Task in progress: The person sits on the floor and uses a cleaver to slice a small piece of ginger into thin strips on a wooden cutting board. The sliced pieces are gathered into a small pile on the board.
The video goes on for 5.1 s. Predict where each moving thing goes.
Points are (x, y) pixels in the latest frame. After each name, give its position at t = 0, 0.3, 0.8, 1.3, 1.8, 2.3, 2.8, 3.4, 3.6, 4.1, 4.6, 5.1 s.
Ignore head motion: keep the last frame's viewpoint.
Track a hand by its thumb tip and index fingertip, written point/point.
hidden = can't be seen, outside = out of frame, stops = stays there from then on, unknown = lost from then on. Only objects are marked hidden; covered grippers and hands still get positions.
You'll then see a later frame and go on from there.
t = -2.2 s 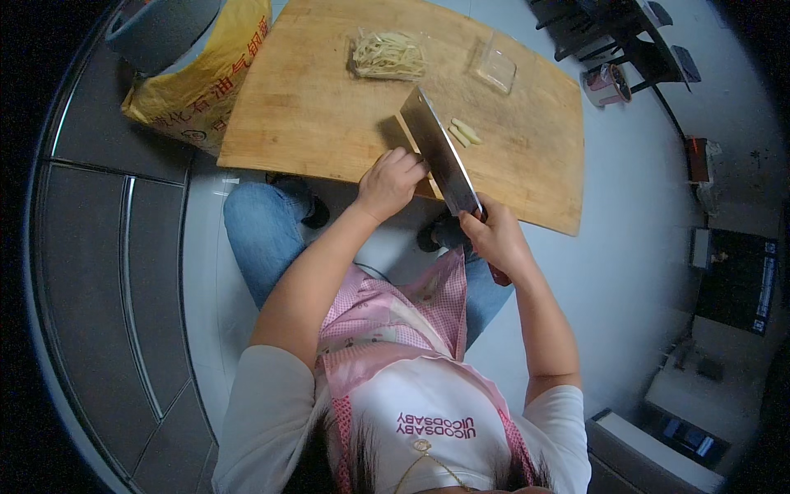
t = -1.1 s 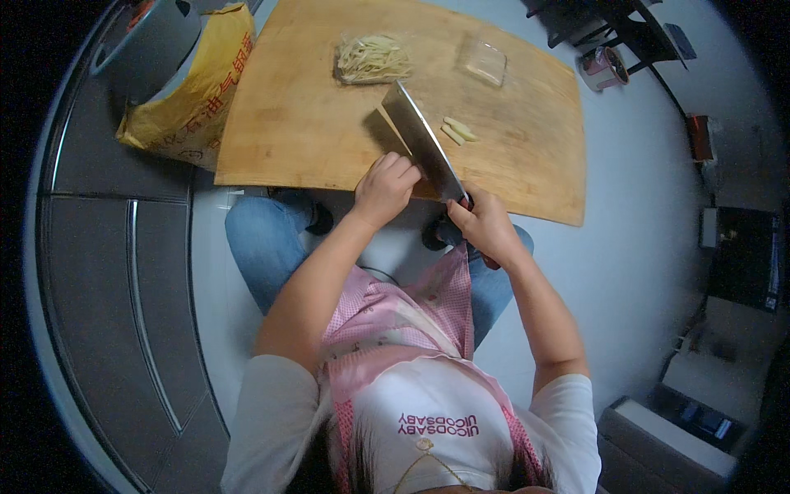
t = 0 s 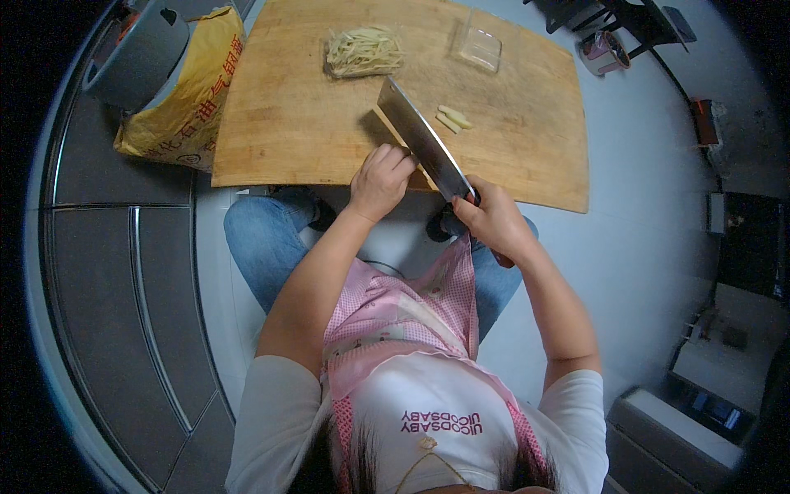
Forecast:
steel cleaver with red handle: (426, 141) (425, 140) (422, 138) (426, 129) (403, 156) (395, 179) (409, 172) (544, 182) (544, 178) (539, 177) stops
small peeled ginger piece: (412, 158) (412, 158) (413, 158) (413, 158) hidden hidden hidden (399, 158) (399, 159) (399, 163) (391, 144) (366, 153)
left hand: (405, 170)/(412, 162) (404, 170)/(411, 162) (406, 170)/(409, 165) (406, 164)/(410, 159) (337, 165)/(337, 156) (412, 178)/(417, 169) (410, 110)/(411, 93) (395, 171)/(400, 157) (398, 171)/(407, 157) (392, 163)/(394, 157) (380, 151)/(377, 145) (363, 155)/(364, 147)
right hand: (455, 202)/(457, 197) (455, 200)/(456, 195) (454, 197)/(454, 192) (450, 193)/(450, 187) (441, 221)/(443, 194) (435, 231)/(433, 201) (436, 228)/(438, 202) (524, 221)/(520, 231) stops

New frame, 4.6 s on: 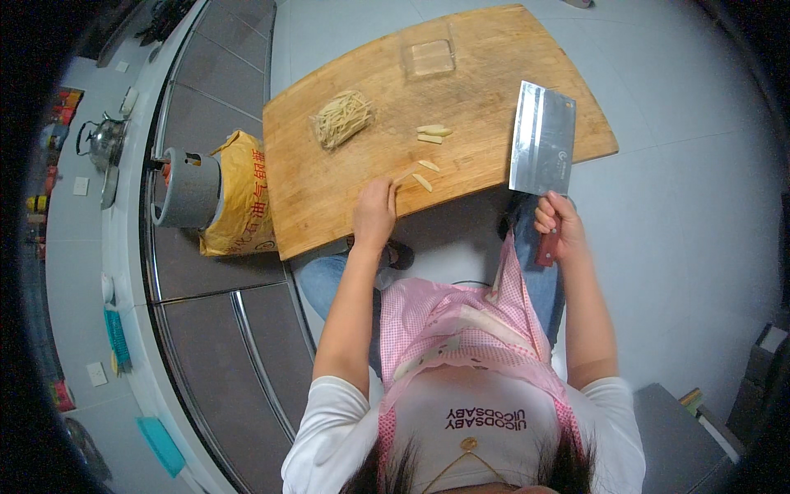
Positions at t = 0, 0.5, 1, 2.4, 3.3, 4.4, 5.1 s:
small peeled ginger piece: (400, 179) (385, 194) (398, 192) (395, 192) hidden hidden hidden
left hand: (393, 188)/(389, 185) (383, 198)/(382, 190) (396, 189)/(392, 184) (385, 193)/(391, 183) (392, 191)/(395, 186) (411, 172)/(416, 170) (406, 171)/(407, 169)

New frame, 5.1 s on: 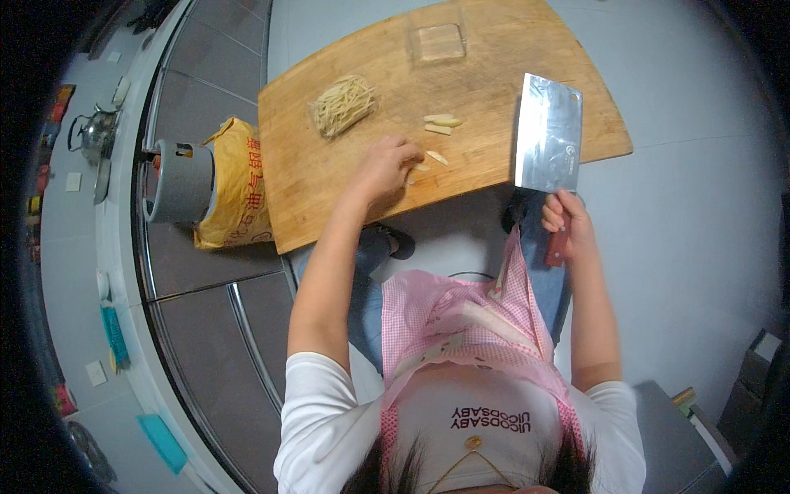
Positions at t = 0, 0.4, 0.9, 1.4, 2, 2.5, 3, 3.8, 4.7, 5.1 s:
thin ginger slice: (437, 157) (437, 157) (437, 157) (437, 157) (428, 159) (425, 159) (419, 163) (414, 169) stops
left hand: (410, 162)/(411, 160) (405, 167)/(410, 166) (400, 170)/(405, 167) (423, 163)/(424, 160) (424, 152)/(426, 150) (416, 157)/(416, 154) (415, 163)/(419, 159) (405, 163)/(413, 162) (378, 170)/(381, 163) (391, 188)/(392, 182)

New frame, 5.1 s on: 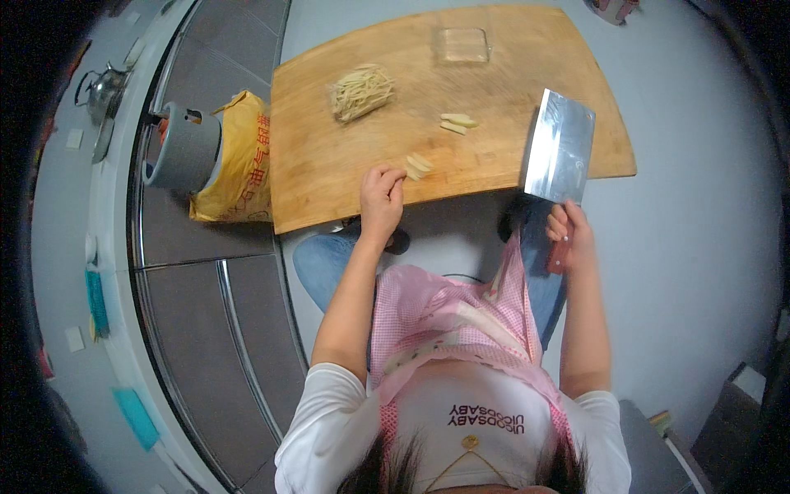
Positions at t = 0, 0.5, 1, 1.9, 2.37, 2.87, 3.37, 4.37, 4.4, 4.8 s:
steel cleaver with red handle: (558, 148) (560, 148) (560, 149) (559, 148) (559, 149) (560, 150) (425, 162) (415, 171) stops
small peeled ginger piece: (411, 174) (411, 175) (410, 175) (408, 187) (399, 173) (388, 168) (403, 169) (411, 180) stops
left hand: (399, 180)/(401, 174) (403, 181)/(404, 174) (404, 181)/(406, 172) (401, 185)/(401, 178) (393, 179)/(392, 173) (383, 175)/(386, 171) (399, 176)/(400, 171) (407, 190)/(403, 180) stops
right hand: (569, 198)/(567, 216) (571, 199)/(568, 213) (570, 200)/(567, 213) (570, 198)/(567, 215) (570, 199)/(567, 213) (563, 200)/(562, 213) (456, 226)/(460, 215) (452, 226)/(456, 211) stops

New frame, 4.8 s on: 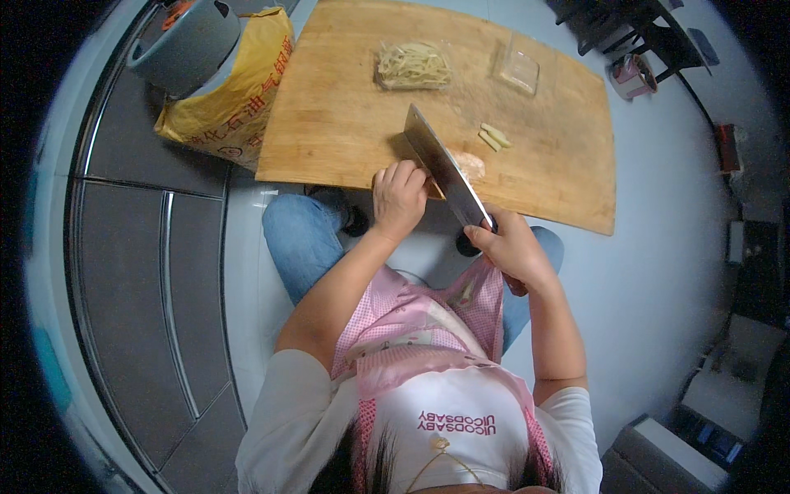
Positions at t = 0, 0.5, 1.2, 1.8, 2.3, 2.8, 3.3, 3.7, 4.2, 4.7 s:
steel cleaver with red handle: (447, 168) (452, 168) (450, 179) (449, 179) (448, 177) (448, 176) (442, 171) (446, 167) (480, 162) (483, 177)
left hand: (419, 184)/(422, 177) (422, 183)/(424, 179) (419, 187)/(423, 181) (419, 187)/(425, 180) (419, 187)/(424, 181) (419, 187)/(425, 179) (421, 187)/(423, 182) (421, 183)/(424, 179) (421, 182)/(425, 175) (420, 149)/(451, 158)
right hand: (471, 233)/(470, 218) (475, 234)/(477, 224) (475, 247)/(475, 232) (478, 246)/(477, 231) (476, 243)/(476, 232) (475, 241)/(476, 234) (469, 234)/(468, 222) (469, 234)/(470, 223) (490, 229)/(488, 231) (494, 238)/(497, 245)

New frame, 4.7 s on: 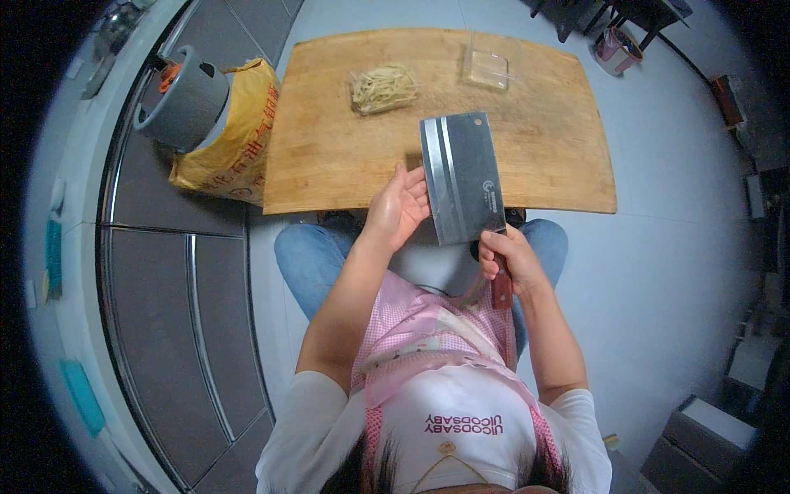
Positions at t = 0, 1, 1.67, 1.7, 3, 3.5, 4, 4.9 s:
steel cleaver with red handle: (463, 178) (544, 193) stops
left hand: (400, 164)/(433, 167) (396, 176)/(403, 174) (402, 170)/(404, 163) (401, 168)/(403, 160) (407, 187)/(404, 172) stops
right hand: (484, 234)/(489, 240) (545, 243)/(545, 252) (549, 243)/(547, 252) (549, 243)/(547, 252) (549, 243)/(548, 255) (549, 244)/(548, 254) stops

